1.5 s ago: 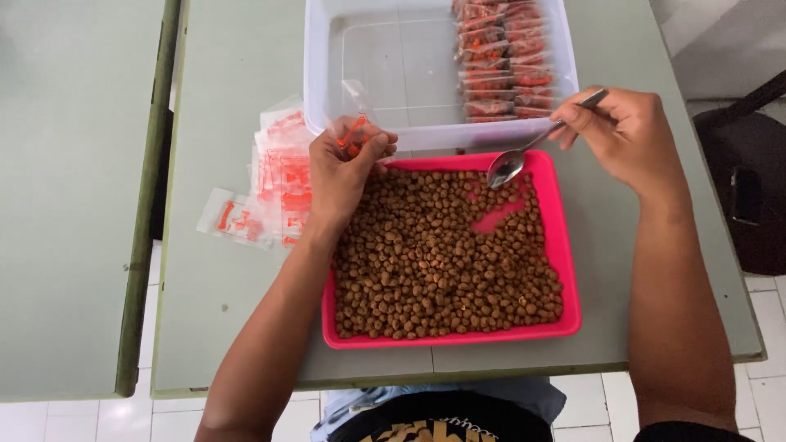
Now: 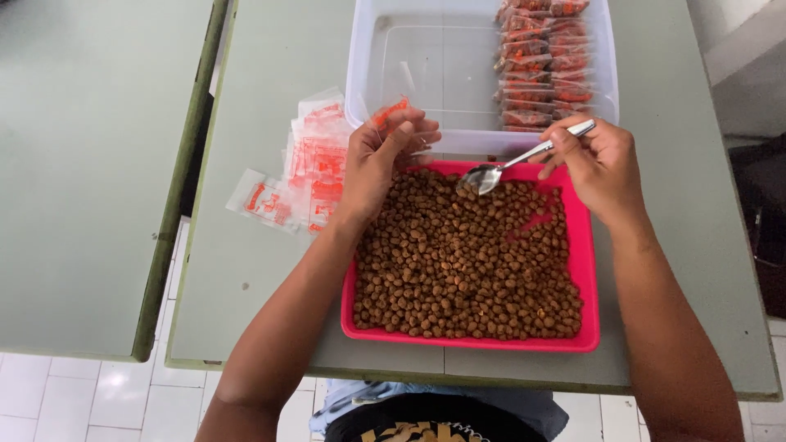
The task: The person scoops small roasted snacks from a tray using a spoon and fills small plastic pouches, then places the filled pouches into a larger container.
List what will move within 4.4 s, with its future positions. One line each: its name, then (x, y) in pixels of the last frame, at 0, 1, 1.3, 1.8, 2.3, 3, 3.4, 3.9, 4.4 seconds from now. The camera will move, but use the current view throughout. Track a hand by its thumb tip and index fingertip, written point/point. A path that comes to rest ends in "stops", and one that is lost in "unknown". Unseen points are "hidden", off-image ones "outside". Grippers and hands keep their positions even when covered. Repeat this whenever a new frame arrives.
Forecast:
metal spoon: (526, 156) (553, 80) (536, 83) (467, 120) (458, 128) (586, 125) (583, 158) (599, 168) (523, 195)
small clear pouch with orange print: (395, 118) (416, 148) (424, 147) (426, 147) (433, 156) (399, 116) (399, 113) (396, 121) (402, 119)
left hand: (411, 124)/(422, 116) (448, 162)/(443, 161) (449, 165)/(439, 162) (436, 145)/(450, 139) (440, 148)/(456, 154) (426, 136)/(429, 115) (426, 139)/(425, 114) (417, 131)/(420, 126) (417, 127)/(422, 127)
right hand: (554, 130)/(542, 139) (617, 17)/(614, 9) (587, 21)/(578, 18) (484, 109)/(478, 111) (480, 109)/(471, 113) (620, 87)/(614, 102) (601, 140)/(594, 142) (628, 135)/(617, 154) (528, 165)/(521, 168)

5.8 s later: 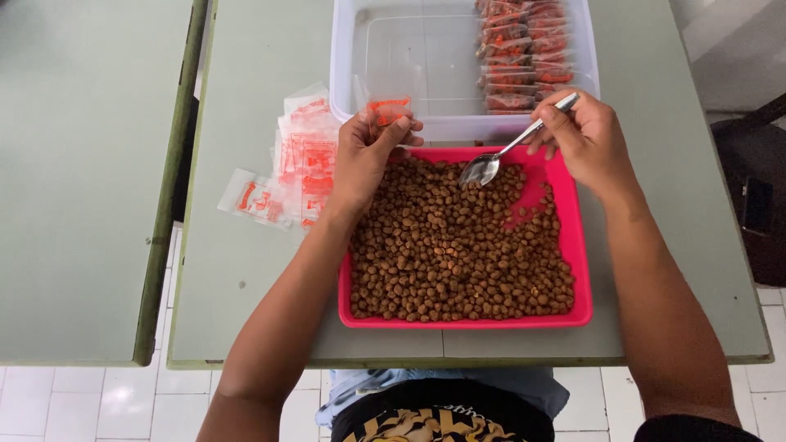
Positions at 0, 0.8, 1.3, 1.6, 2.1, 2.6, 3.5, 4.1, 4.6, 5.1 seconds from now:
metal spoon: (516, 141) (569, 128) (491, 148) (507, 141) (586, 140) (494, 163) (469, 209) (481, 206) (489, 185) (491, 179)
small clear pouch with orange print: (389, 112) (426, 150) (439, 155) (436, 157) (395, 112) (377, 102) stops
left hand: (406, 119)/(409, 116) (440, 166)/(442, 150) (454, 179)/(452, 157) (444, 153)/(452, 171) (413, 121)/(414, 123) (380, 111)/(399, 109) stops
right hand: (544, 106)/(534, 116) (623, 86)/(615, 85) (527, 137)/(515, 129) (544, 137)/(537, 136) (613, 106)/(600, 110) (508, 142)/(495, 142) (478, 186)/(471, 206) (486, 176)/(481, 196) (502, 155)/(494, 175) (512, 151)/(501, 167)

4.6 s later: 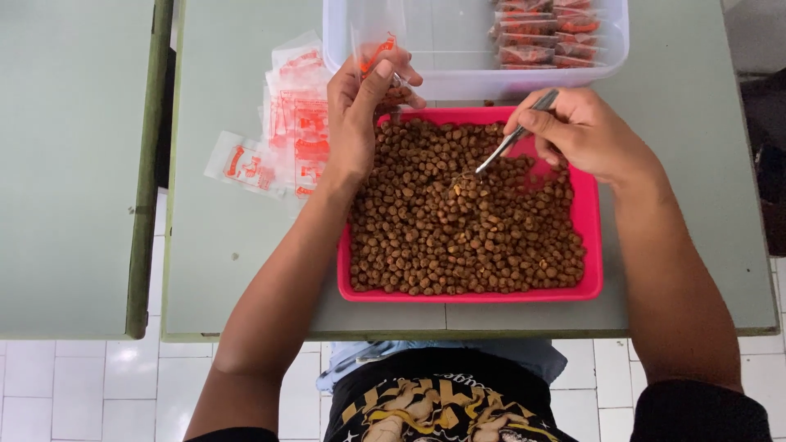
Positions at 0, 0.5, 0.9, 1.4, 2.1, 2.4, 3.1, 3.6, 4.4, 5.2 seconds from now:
metal spoon: (501, 149) (504, 142) (515, 130) (568, 89) (493, 10) (606, 81) (548, 123) stops
small clear pouch with orange print: (382, 56) (380, 55) (384, 56) (411, 89) (417, 87) (403, 72) outside outside outside outside
left hand: (386, 64)/(408, 60) (386, 63)/(408, 60) (389, 63)/(408, 59) (443, 106)/(428, 87) (440, 101)/(437, 91) (402, 68)/(428, 62) outside outside outside outside
right hand: (518, 114)/(508, 137) (530, 110)/(516, 129) (543, 88)/(530, 112) (623, 34)/(604, 39) (540, 14)/(514, 5) (645, 54)/(624, 71) (514, 31)/outside outside outside outside

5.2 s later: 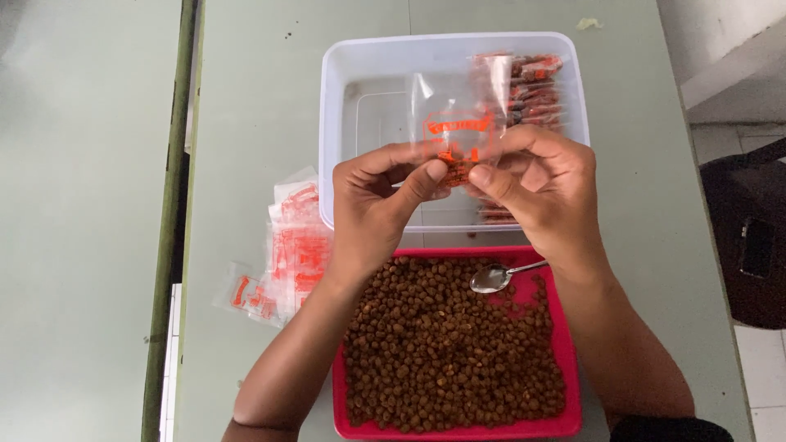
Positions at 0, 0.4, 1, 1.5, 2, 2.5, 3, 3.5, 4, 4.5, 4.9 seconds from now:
metal spoon: (522, 269) (522, 269) (522, 269) (522, 269) (522, 269) (531, 268) (536, 274) (564, 287) (496, 335) (484, 348) (487, 337)
small clear pouch with orange print: (459, 128) (465, 138) (485, 161) (489, 190) (438, 205) (373, 247) (365, 255) (370, 257) (376, 267) stops
left hand: (448, 167)/(447, 147) (441, 159)/(451, 155) (451, 172)/(460, 161) (476, 207)/(488, 173) (444, 214)/(453, 199) (390, 268)/(379, 234) (381, 275)/(376, 258) (384, 279)/(378, 261) (387, 284)/(381, 273) stops
right hand: (469, 172)/(473, 154) (471, 170)/(479, 154) (525, 156)/(534, 151) (496, 193)/(506, 194) (565, 279)/(581, 235) (553, 273)/(578, 255) (568, 267)/(561, 263) (601, 278)/(593, 263) (503, 323)/(499, 315) (493, 327)/(480, 313) (507, 323)/(505, 315)

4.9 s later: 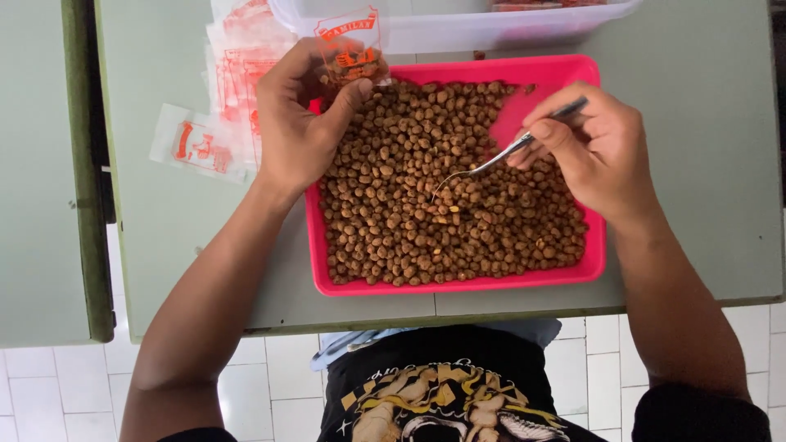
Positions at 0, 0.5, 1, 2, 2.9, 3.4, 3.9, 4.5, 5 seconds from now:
metal spoon: (504, 153) (512, 139) (528, 129) outside (351, 54) (369, 33) outside (615, 72) (621, 117)
small clear pouch with orange print: (350, 43) (350, 42) (356, 51) (368, 64) (365, 82) (364, 80) (353, 87) (337, 46) (338, 46)
left hand: (366, 80)/(358, 52) (365, 79)/(360, 51) (376, 89)/(366, 57) (372, 101)/(362, 56) (358, 84)/(366, 71) (355, 77)/(364, 77) (339, 69)/(361, 93) (365, 80)/(356, 45) (363, 78)/(359, 50)
right hand: (532, 127)/(528, 125) (547, 111)/(544, 111) (566, 83)/(559, 75) outside (380, 18)/(378, 6) outside outside (662, 62)/(640, 64) (648, 137)/(630, 131)

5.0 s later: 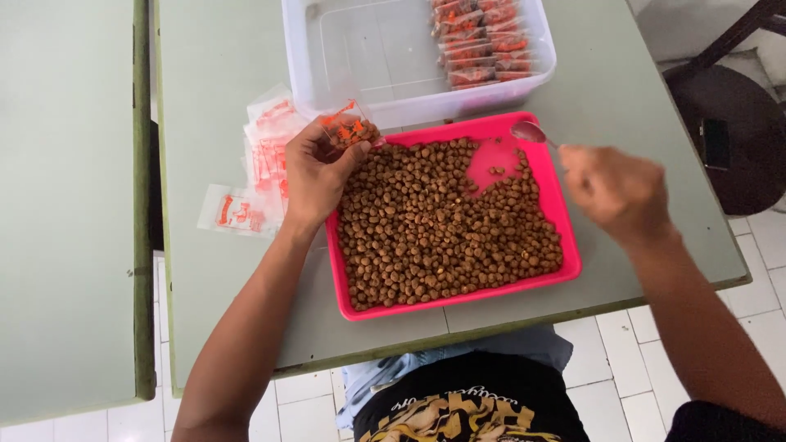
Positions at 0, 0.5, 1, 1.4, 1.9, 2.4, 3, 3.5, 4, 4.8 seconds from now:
metal spoon: (555, 146) (556, 144) (542, 144) (535, 141) (541, 115) (455, 93) (388, 148) (441, 89) (523, 139) (529, 141)
small clear pouch with orange print: (349, 124) (350, 126) (349, 126) (352, 127) (366, 141) (365, 144) (370, 153) (369, 157) (352, 125) (352, 129)
left hand: (367, 143)/(363, 125) (370, 145)/(366, 129) (369, 145)/(365, 128) (371, 146)/(366, 129) (373, 156)/(370, 132) (375, 160)/(369, 132) (382, 164)/(381, 141) (373, 152)/(383, 157) (377, 149)/(363, 122) (372, 147)/(363, 126)
right hand: (580, 158)/(567, 156) (591, 129)/(581, 125) (578, 129)/(562, 119) (566, 121)/(549, 116) (588, 77)/(574, 77) (487, 40)/(467, 33) (409, 156)/(395, 152) (477, 84)/(469, 84) (542, 151)/(518, 146) (580, 145)/(536, 152)

